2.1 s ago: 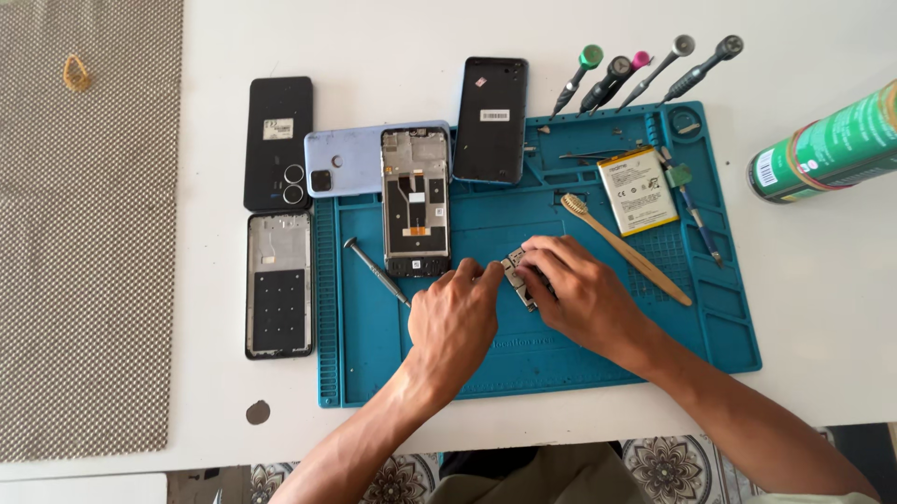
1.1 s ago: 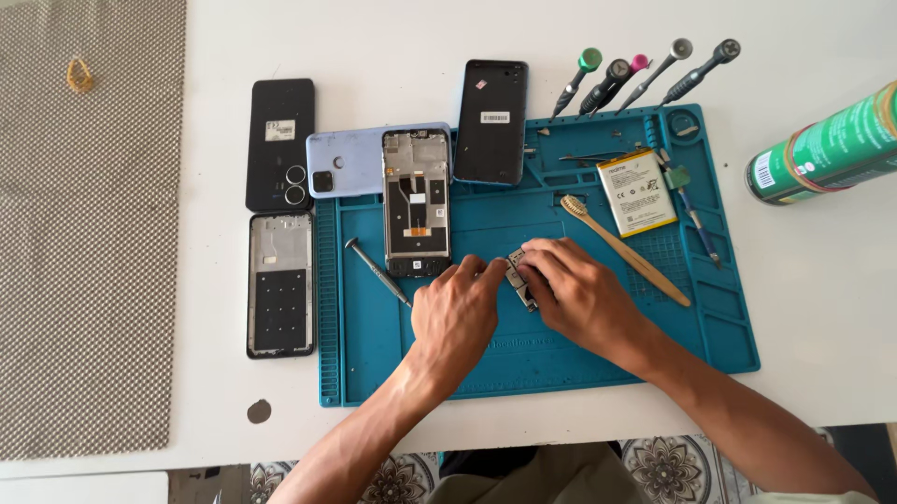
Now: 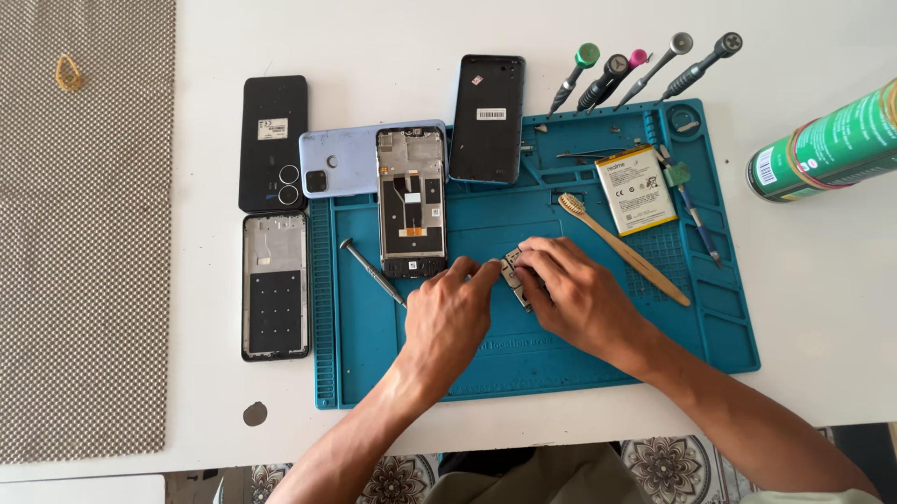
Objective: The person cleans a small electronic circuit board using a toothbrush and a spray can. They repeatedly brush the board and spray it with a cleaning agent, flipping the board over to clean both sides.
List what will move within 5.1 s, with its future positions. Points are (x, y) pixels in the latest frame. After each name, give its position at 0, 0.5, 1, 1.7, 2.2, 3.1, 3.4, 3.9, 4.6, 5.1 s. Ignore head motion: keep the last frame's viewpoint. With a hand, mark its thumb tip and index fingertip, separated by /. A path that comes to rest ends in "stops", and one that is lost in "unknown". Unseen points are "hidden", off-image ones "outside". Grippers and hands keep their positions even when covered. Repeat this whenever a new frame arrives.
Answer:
small circuit board: (519, 277) (518, 278) (520, 282) (529, 287) (529, 287) (537, 275) (537, 268) (529, 277) (548, 265) (534, 274)
thin metal pry tool: hidden hidden hidden (487, 281) (481, 254) (491, 249) stops
left hand: (479, 283)/(495, 260) (481, 280)/(495, 259) (479, 286)/(493, 266) (510, 281)/(505, 266) (479, 264)/(476, 243) (514, 263)/(512, 251) (503, 249)/(515, 242) (507, 252)/(507, 252) (530, 287)/(530, 251) (534, 280)/(530, 255)
right hand: (517, 277)/(522, 262) (518, 279)/(521, 266) (519, 278)/(524, 265) (527, 274)/(519, 258) (522, 296)/(516, 245) (532, 311)/(528, 222) (534, 288)/(531, 216) (526, 297)/(520, 250) (545, 254)/(545, 237) (540, 257)/(540, 239)

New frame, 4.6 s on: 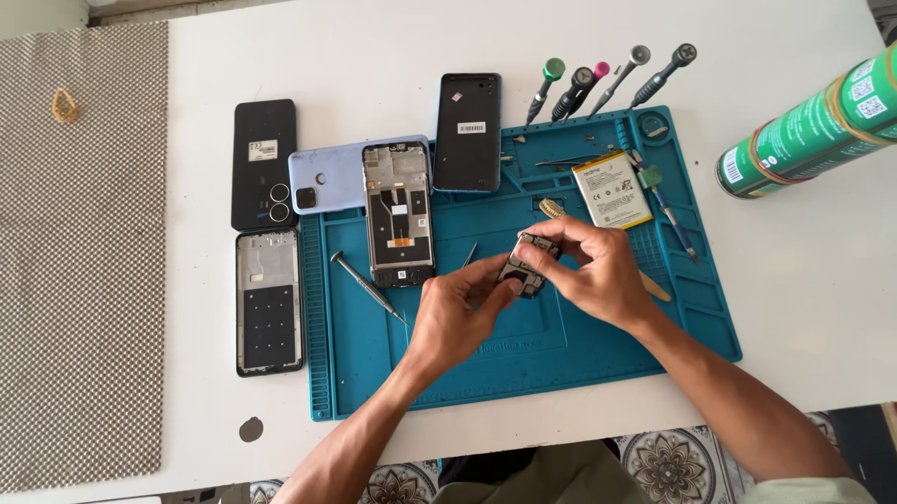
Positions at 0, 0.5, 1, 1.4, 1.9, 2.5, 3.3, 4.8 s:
small circuit board: (528, 265) (516, 274) (511, 247) (514, 231) (541, 213) (539, 212) (532, 297) (517, 288)
green spray can: (819, 132) (819, 132) (819, 132) outside (708, 363) (698, 340) (871, 155) (817, 156)
left hand: (514, 287)/(513, 254) (517, 281)/(513, 258) (508, 257)/(504, 221) (511, 241)/(501, 200) (538, 217)/(532, 175) (534, 216)/(525, 178) (517, 297)/(519, 275) (487, 299)/(504, 267)
right hand: (526, 255)/(525, 239) (521, 258)/(521, 241) (884, 43)/outside (842, 113)/outside (603, 298)/(636, 208) (603, 295)/(662, 199) (865, 125)/outside (524, 284)/(526, 261)

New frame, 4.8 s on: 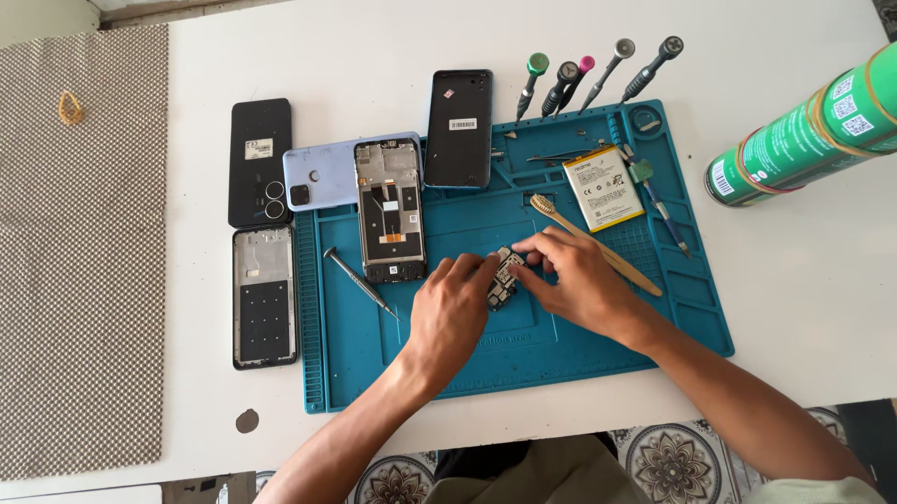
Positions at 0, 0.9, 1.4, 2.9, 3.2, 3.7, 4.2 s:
left hand: (477, 288)/(494, 256) (479, 285)/(496, 254) (477, 286)/(493, 254) (474, 278)/(476, 253) (472, 281)/(477, 256) (472, 286)/(492, 255) (470, 260)/(471, 247)
right hand: (513, 273)/(515, 250) (510, 273)/(517, 255) (507, 275)/(516, 246) (511, 277)/(507, 235) (517, 283)/(497, 249) (514, 280)/(511, 246) (513, 281)/(495, 252)

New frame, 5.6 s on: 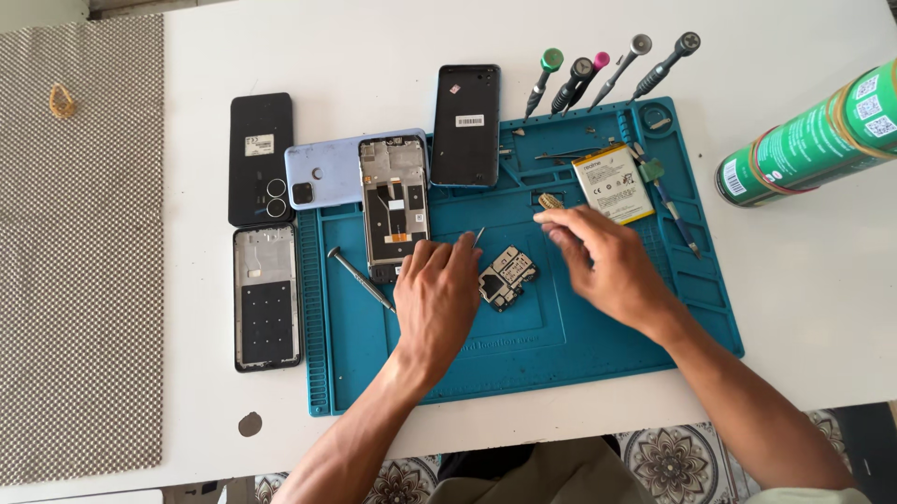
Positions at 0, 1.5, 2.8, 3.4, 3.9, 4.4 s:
small circuit board: (506, 277) (482, 222) (495, 235) (507, 240) (513, 244) (507, 238)
bamboo toothbrush: (596, 239) (594, 232) (581, 238) (570, 244) (572, 237) (570, 246)
left hand: (477, 252)/(468, 236) (509, 248)/(500, 233) (499, 260)/(512, 240) (511, 273)/(519, 246) (510, 277)/(520, 248) (506, 271)/(517, 244)
right hand: (551, 237)/(542, 217) (592, 243)/(593, 222) (570, 251)/(555, 234) (561, 258)/(542, 240) (563, 250)/(545, 227) (560, 258)/(540, 237)

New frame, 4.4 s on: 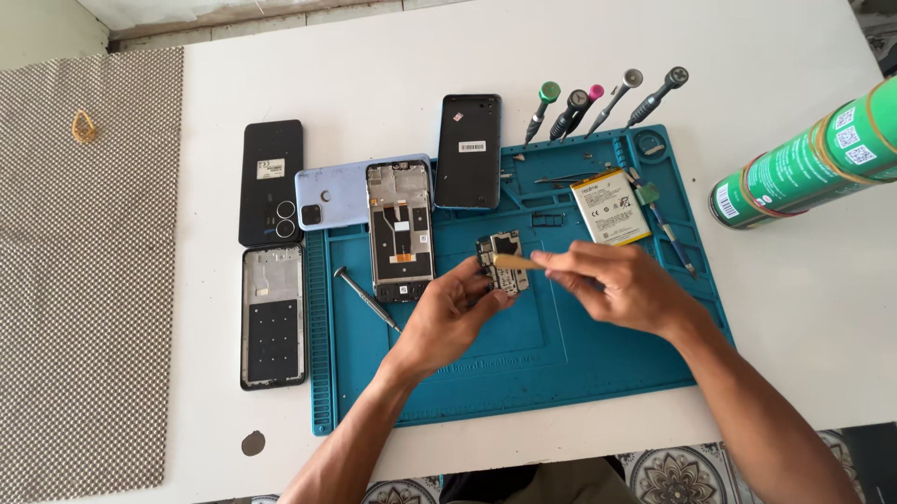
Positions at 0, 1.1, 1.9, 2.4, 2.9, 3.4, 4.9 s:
small circuit board: (503, 263) (488, 254) (475, 251) (477, 253) (485, 251) (480, 248) (498, 264)
bamboo toothbrush: (565, 270) (571, 260) (570, 302) (570, 283) (570, 297) (567, 301) (576, 289)
left hand: (503, 295)/(513, 269) (491, 284)/(500, 264) (476, 272)/(486, 267) (482, 273)/(489, 271) (489, 286)/(496, 264) (474, 273)/(488, 262) (500, 289)/(506, 286)
right hand: (555, 282)/(535, 262) (560, 275)/(542, 253) (562, 315)/(538, 304) (561, 293)/(541, 283) (563, 308)/(541, 297) (557, 312)/(535, 301) (563, 306)/(549, 296)

